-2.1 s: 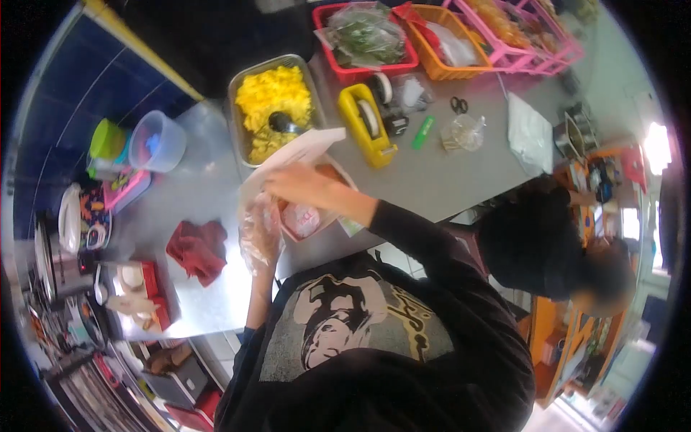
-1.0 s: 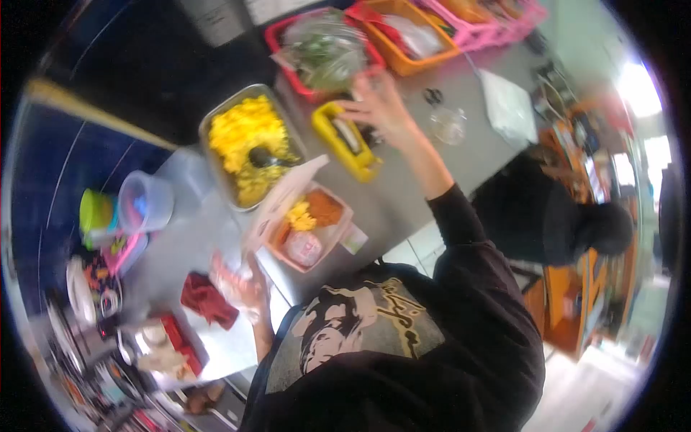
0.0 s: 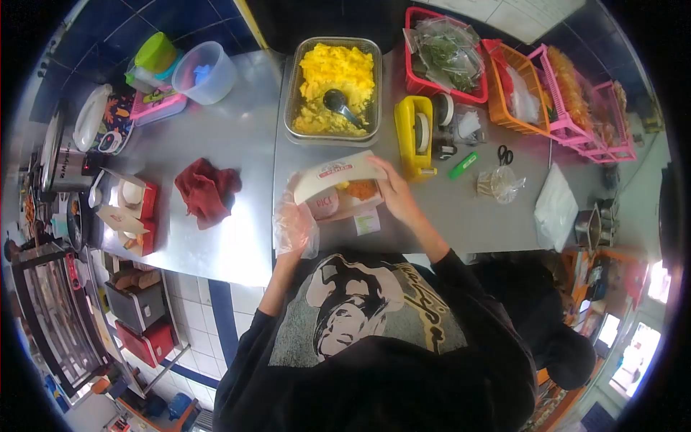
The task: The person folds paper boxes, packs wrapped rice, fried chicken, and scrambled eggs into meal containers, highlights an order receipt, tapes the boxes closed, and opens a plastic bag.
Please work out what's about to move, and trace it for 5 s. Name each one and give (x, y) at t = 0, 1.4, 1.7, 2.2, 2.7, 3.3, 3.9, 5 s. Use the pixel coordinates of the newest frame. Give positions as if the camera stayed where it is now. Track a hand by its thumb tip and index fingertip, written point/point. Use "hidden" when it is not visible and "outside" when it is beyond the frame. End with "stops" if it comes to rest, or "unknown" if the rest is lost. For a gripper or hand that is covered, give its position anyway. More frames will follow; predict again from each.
red and white paper meal box: (339, 188) (340, 187) (346, 184) (355, 183) (355, 180) (356, 184) (372, 182) (372, 179)
paper receipt with green highlight: (367, 222) (367, 222) (367, 222) (367, 222) (367, 223) (368, 224) (344, 196) (357, 188)
left hand: (298, 200)/(295, 176) (324, 220)/(330, 173) (334, 217)/(339, 177) (354, 211)/(342, 176) (348, 214)/(343, 178) (337, 198)/(335, 169) (319, 192)/(309, 168) (351, 175)/(337, 154)
right hand: (379, 175)/(371, 159) (372, 210)/(345, 188) (373, 204)/(363, 185) (435, 169)/(427, 172) (369, 207)/(372, 193) (376, 215)/(389, 201) (351, 190)/(349, 176) (362, 194)/(381, 181)

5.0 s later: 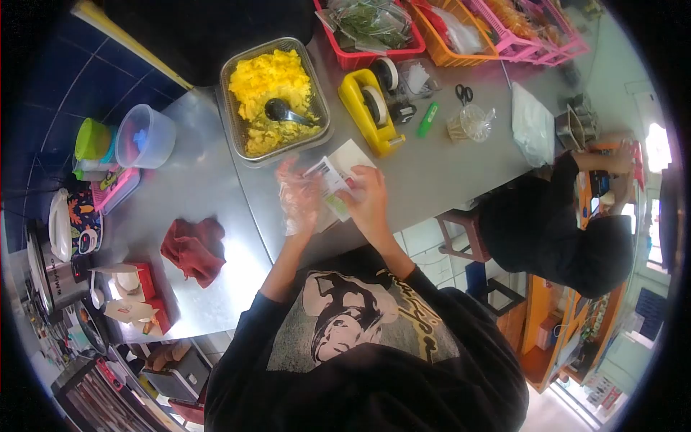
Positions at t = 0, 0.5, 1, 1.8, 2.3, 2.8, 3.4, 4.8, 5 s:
red and white paper meal box: (343, 173) (348, 171) (350, 178) (343, 180) (340, 180) (336, 181) (363, 211) (501, 104) (502, 108)
paper receipt with green highlight: (333, 187) (347, 187) (351, 192) (327, 191) (334, 189) (329, 214) (374, 223) hidden hidden
left hand: (321, 177)/(299, 162) (341, 201)/(323, 177) (343, 201)/(319, 167) (337, 209)/(327, 181) (331, 210)/(308, 175) (334, 213)/(303, 176) (341, 217)/(313, 202) (494, 214)/(497, 191) (371, 298)/(365, 286)
right hand: (340, 192)/(353, 171) (361, 188)/(381, 173) (404, 140)/(399, 143) (374, 132)/(386, 124) (403, 145)/(400, 148) (320, 196)/(312, 170) (384, 206)/(398, 193) (502, 101)/(508, 92) (512, 100)/(519, 94)

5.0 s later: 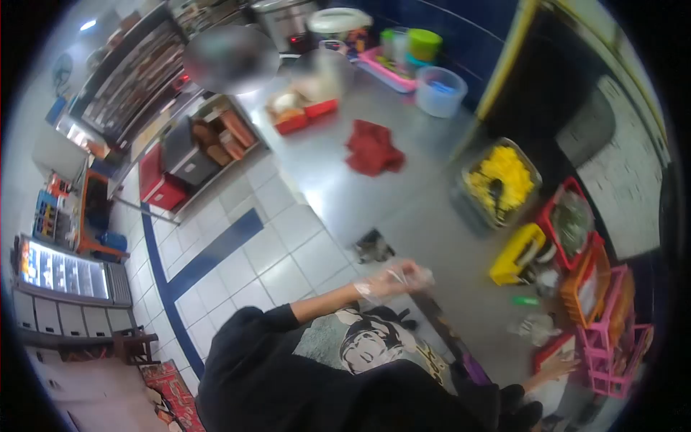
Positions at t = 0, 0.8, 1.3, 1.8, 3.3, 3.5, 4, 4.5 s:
red and white paper meal box: (288, 113) (288, 113) (281, 100) (291, 116) (253, 100) stops
white-handled kitchen knife: hidden (157, 111) (157, 111) (157, 111) (157, 111) (144, 120) (128, 120) (134, 113)
piece of fried chicken: hidden (215, 41) (239, 38) (246, 30) hidden hidden hidden hidden
left hand: (416, 293)/(421, 285) (215, 102)/(211, 94) (244, 47)/(247, 42) (254, 33)/(264, 40) (129, 119)/(142, 114) (116, 140)/(125, 135) (127, 140)/(136, 139) (152, 100)/(157, 100)
right hand: (565, 353)/(571, 356) (222, 145)/(222, 146) (266, 54)/(272, 49) (258, 97)/(267, 90) (163, 95)/(163, 94) (156, 114)/(154, 110) (140, 125)/(143, 123) (206, 101)/(209, 97)

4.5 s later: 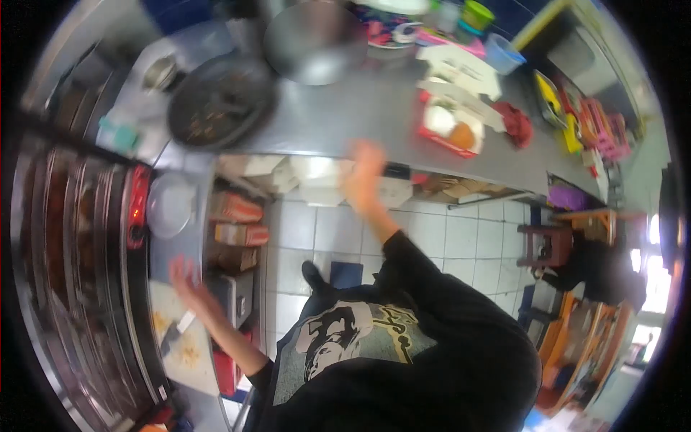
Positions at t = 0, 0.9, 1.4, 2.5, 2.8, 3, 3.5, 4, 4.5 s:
red and white paper meal box: (453, 125) (554, 170) (565, 153) stops
red and white paper meal box: (459, 84) (469, 104) (551, 133) (557, 137) stops
black serving spoon: hidden hidden (560, 110) (559, 106) (561, 90) (553, 89) (561, 109) (565, 113) (582, 112)
piece of fried chicken: hidden (464, 104) (546, 133) (551, 142) stops
left hand: (180, 275)/(175, 264) (428, 99)/(411, 101) (536, 138)/(519, 137) (579, 97)/(575, 96) (560, 112)/(556, 117) (556, 112)/(553, 117) (559, 109)/(555, 115) (556, 107)/(553, 115) (587, 144)/(589, 142)
right hand: (343, 168)/(351, 156) (569, 178)/(567, 176) (576, 156)/(574, 158) (557, 114)/(557, 113) (560, 100)/(559, 98) (551, 99)/(550, 96) (561, 119)/(560, 117) (566, 120)/(564, 117) (581, 116)/(579, 116)

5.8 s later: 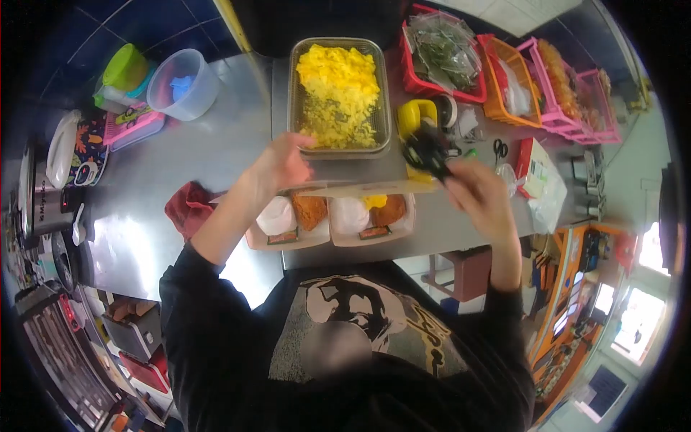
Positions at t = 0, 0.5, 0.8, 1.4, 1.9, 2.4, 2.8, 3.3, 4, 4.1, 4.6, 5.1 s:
red and white paper meal box: (288, 217) (288, 217) (288, 217) (288, 217) (288, 217) (288, 217) (286, 218) (285, 216) (281, 213) (275, 212) (266, 215) (218, 294)
green highlighter: (466, 160) (466, 160) (466, 160) (466, 160) (466, 160) (466, 160) (466, 160) (466, 160) (466, 160) (466, 160) (471, 152) (422, 263)
black serving spoon: (426, 151) (346, 112) (355, 134) (354, 103) (345, 145) (374, 129) (368, 123) (310, 218) (296, 147) (308, 95) stops
scoop of scrambled egg: hidden hidden hidden hidden hidden (357, 129) (355, 112) (314, 164) (274, 219) stops
left hand: (311, 138)/(313, 139) (308, 126)/(309, 129) (311, 129)/(309, 129) (302, 131)/(315, 137) (301, 132)/(310, 137) (285, 131)/(294, 134) (276, 228)/(278, 214) (278, 253)/(273, 243) (285, 258)/(276, 242) (276, 255)/(270, 245) (290, 257)/(284, 243) (332, 347)/(331, 351)
right hand: (447, 182)/(442, 171) (360, 126)/(352, 119) (375, 142)/(367, 136) (367, 114)/(358, 109) (367, 146)/(359, 142) (375, 127)/(373, 127) (377, 130)/(368, 125) (327, 249)/(316, 238) (340, 204)/(327, 188) (370, 165)/(368, 134) (459, 165)/(469, 153) (420, 274)/(420, 265)

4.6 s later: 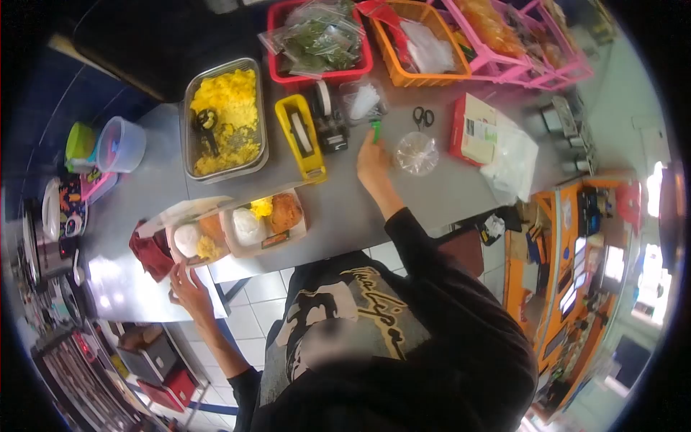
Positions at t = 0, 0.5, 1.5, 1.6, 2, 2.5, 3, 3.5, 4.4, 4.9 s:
red and white paper meal box: (265, 220) (265, 220) (265, 220) (265, 220) (265, 220) (265, 220) (265, 220) (221, 295) (226, 309) (226, 309)
red and white paper meal box: (198, 238) (172, 308) stops
white paper receipt: hidden hidden hidden hidden outside outside (202, 421) (268, 343) (255, 339) (257, 344)
green highlighter: (376, 131) (323, 264) hidden hidden hidden outside (211, 422) (273, 340) (279, 372) (284, 351)
left hand: (192, 271)/(185, 261) (237, 350)/(234, 353) unknown
right hand: (364, 149)/(374, 132) (323, 277)/(321, 268) unknown

